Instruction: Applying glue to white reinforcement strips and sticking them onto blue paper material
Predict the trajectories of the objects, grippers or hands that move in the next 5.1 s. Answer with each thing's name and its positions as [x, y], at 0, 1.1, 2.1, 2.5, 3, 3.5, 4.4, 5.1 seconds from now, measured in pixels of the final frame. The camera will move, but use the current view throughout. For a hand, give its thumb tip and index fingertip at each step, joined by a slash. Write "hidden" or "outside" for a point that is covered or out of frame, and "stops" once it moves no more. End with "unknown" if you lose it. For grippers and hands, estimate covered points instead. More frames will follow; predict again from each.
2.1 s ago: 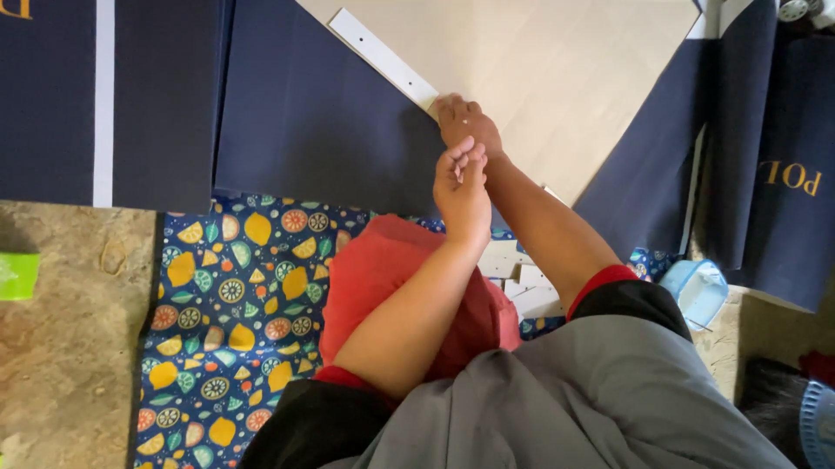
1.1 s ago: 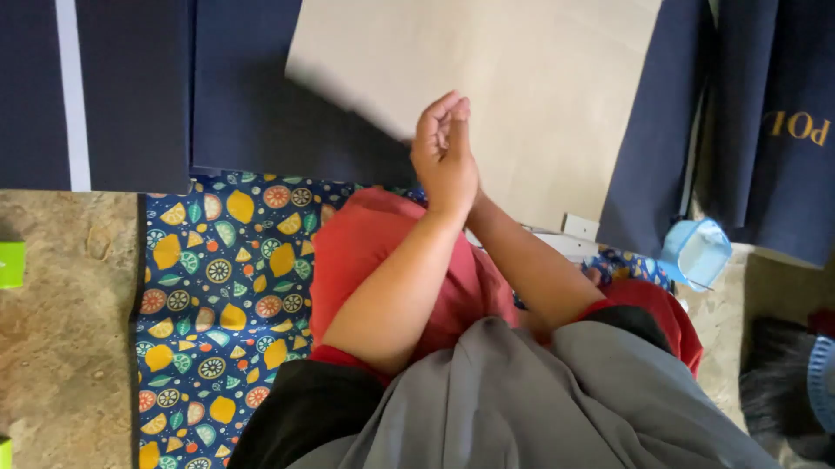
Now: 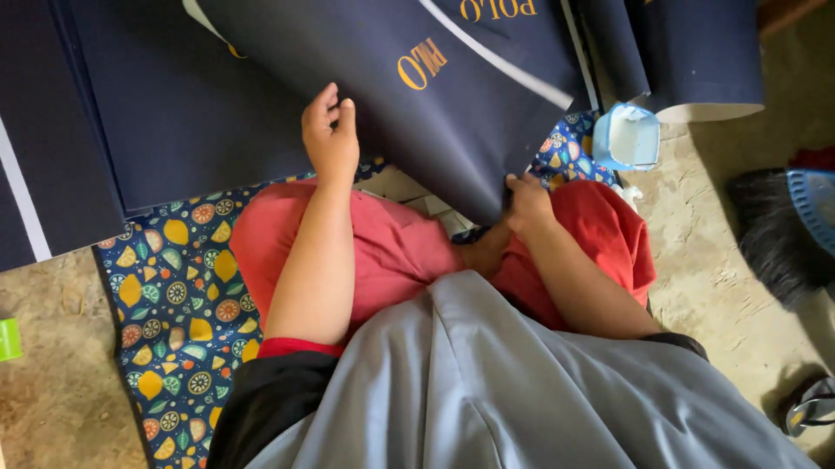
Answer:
navy POLO paper bag sheet: [417, 85] [375, 88] [390, 91] [406, 97] [407, 131] [439, 162] [443, 172] [444, 164]
left hand: [347, 106]/[332, 89] [281, 117]/[251, 152] [374, 150]/[394, 103] [392, 140]/[401, 99] [407, 178]/[421, 132] [408, 204]/[428, 170] [427, 196]/[428, 183] [425, 199]/[420, 175]
right hand: [511, 178]/[504, 169] [533, 120]/[543, 103] [541, 108]/[542, 94] [452, 148]/[448, 104] [470, 176]/[462, 142] [473, 209]/[476, 162] [466, 204]/[467, 173] [472, 190]/[471, 177]

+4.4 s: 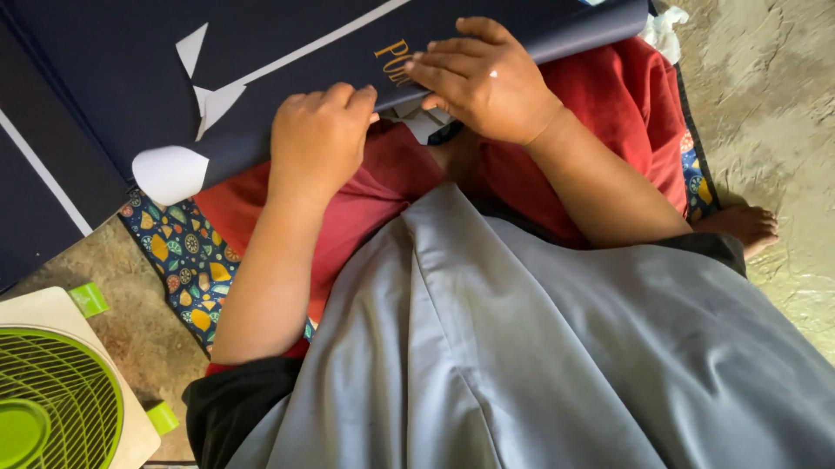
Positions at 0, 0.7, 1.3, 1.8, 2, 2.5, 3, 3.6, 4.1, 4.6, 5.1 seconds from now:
navy POLO paper bag sheet: [378, 72] [373, 61] [346, 62] [342, 60] [339, 60] [334, 63] [345, 58] [324, 66] [322, 70] [337, 69] [341, 67]
left hand: [371, 109]/[364, 92] [365, 116]/[343, 88] [245, 156]/[232, 148] [278, 159]/[258, 147] [279, 162]/[260, 148] [283, 159]/[273, 157] [265, 159]/[261, 158] [172, 159]/[177, 164] [263, 115]/[264, 128] [278, 123]/[283, 127] [325, 120]/[325, 124]
right hand: [418, 108]/[411, 63] [422, 86]/[417, 68] [396, 100]/[394, 69] [317, 144]/[307, 114] [304, 144]/[296, 124] [306, 144]/[302, 134] [303, 144]/[301, 138] [350, 105]/[350, 88] [349, 108]/[350, 104] [352, 106]/[353, 102] [339, 124]/[339, 116]

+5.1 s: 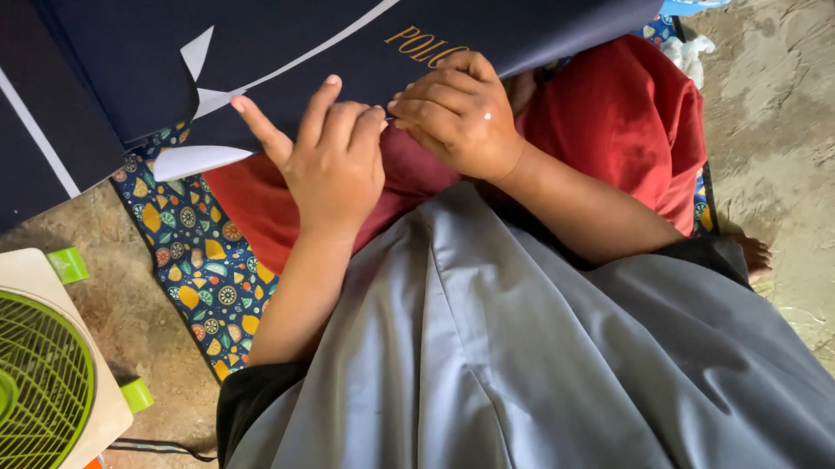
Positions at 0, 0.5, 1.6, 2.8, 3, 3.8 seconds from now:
navy POLO paper bag sheet: [404, 55] [383, 58] [376, 66] [356, 58] [340, 60] [333, 37]
left hand: [378, 107]/[377, 111] [326, 103]/[330, 109] [384, 100]/[382, 102] [346, 103]/[342, 100] [389, 111]/[389, 108] [301, 100]/[313, 102]
right hand: [393, 113]/[396, 105] [417, 89]/[425, 66] [408, 104]/[417, 93] [480, 49]/[504, 49] [455, 83]/[474, 84] outside

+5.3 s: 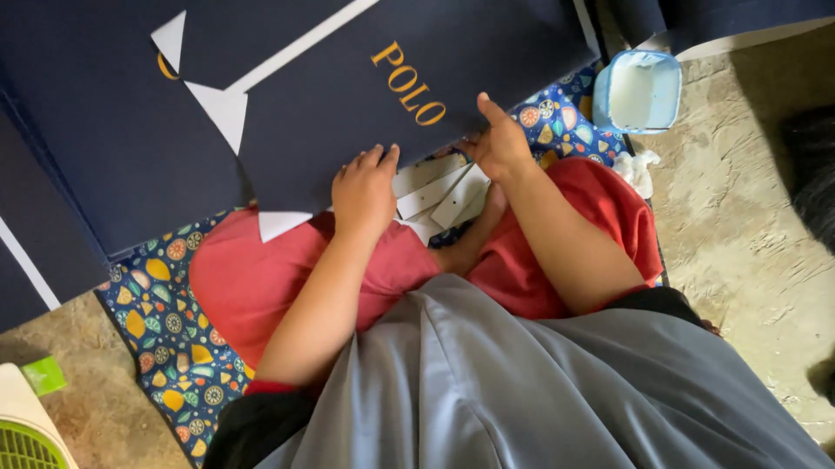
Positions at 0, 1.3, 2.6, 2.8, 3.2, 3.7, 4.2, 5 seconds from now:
navy POLO paper bag sheet: [391, 85] [391, 69] [407, 64] [410, 61] [384, 66] [330, 99] [126, 218] [81, 273]
left hand: [386, 178]/[396, 149] [388, 160]/[402, 141] [348, 133]/[347, 133] [387, 146]/[351, 143] [316, 163]/[288, 129] [273, 244]/[210, 198] [3, 392]/outside [231, 240]/[201, 222]
right hand: [483, 96]/[478, 99] [496, 92]/[504, 83] [564, 78]/[582, 69] [544, 77]/[574, 61] [638, 60]/[591, 53] [583, 31]/[546, 37] [337, 133]/[340, 70] [245, 213]/[221, 179]

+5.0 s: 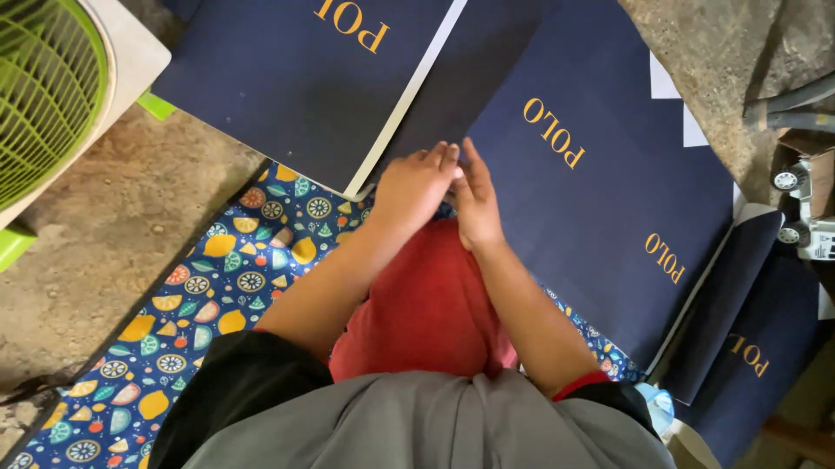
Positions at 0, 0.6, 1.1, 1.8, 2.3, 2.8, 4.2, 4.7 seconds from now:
navy POLO paper bag sheet: [359, 65] [336, 56] [290, 46] [368, 26] stops
pair of white reinforcement strips: hidden hidden hidden hidden hidden [545, 308] [563, 258] [559, 213]
single white reinforcement strip: hidden hidden hidden hidden hidden hidden [663, 316] [583, 289]
left hand: [441, 171]/[453, 146] [380, 129]/[384, 114] [372, 125]/[362, 93] [478, 165]/[492, 120] [569, 312]/[598, 293] [517, 312]/[528, 292] [540, 263]/[539, 251] [546, 225]/[543, 215]
right hand: [462, 171]/[473, 143] [468, 174]/[460, 150] [466, 175]/[453, 154] [490, 277]/[496, 250] [489, 325]/[490, 314] [649, 327]/[654, 320] [556, 299]/[589, 285] [507, 305]/[519, 273]

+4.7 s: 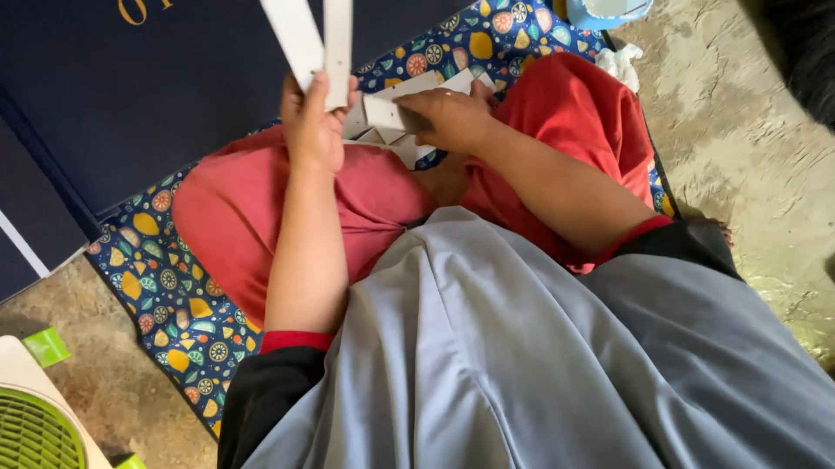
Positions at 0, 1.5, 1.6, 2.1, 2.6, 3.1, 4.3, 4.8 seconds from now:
pair of white reinforcement strips: [317, 39] [424, 75] [428, 80] [428, 85] [431, 52] [409, 73] [425, 70] [433, 71]
single white reinforcement strip: [398, 115] [421, 145] stops
left hand: [323, 77]/[317, 60] [387, 125]/[379, 110] [387, 129]/[381, 112] [390, 130]/[382, 112] [371, 104]/[354, 83] [418, 117]/[410, 86] [375, 96]/[380, 101] [387, 100]/[387, 106]
right hand: [429, 141]/[401, 104] [455, 58]/[454, 51] [504, 25]/[502, 20] [487, 31]/[477, 19] [494, 24]/[499, 24] [411, 98]/[420, 86] [483, 24]/[485, 11] [489, 19]/[488, 31]

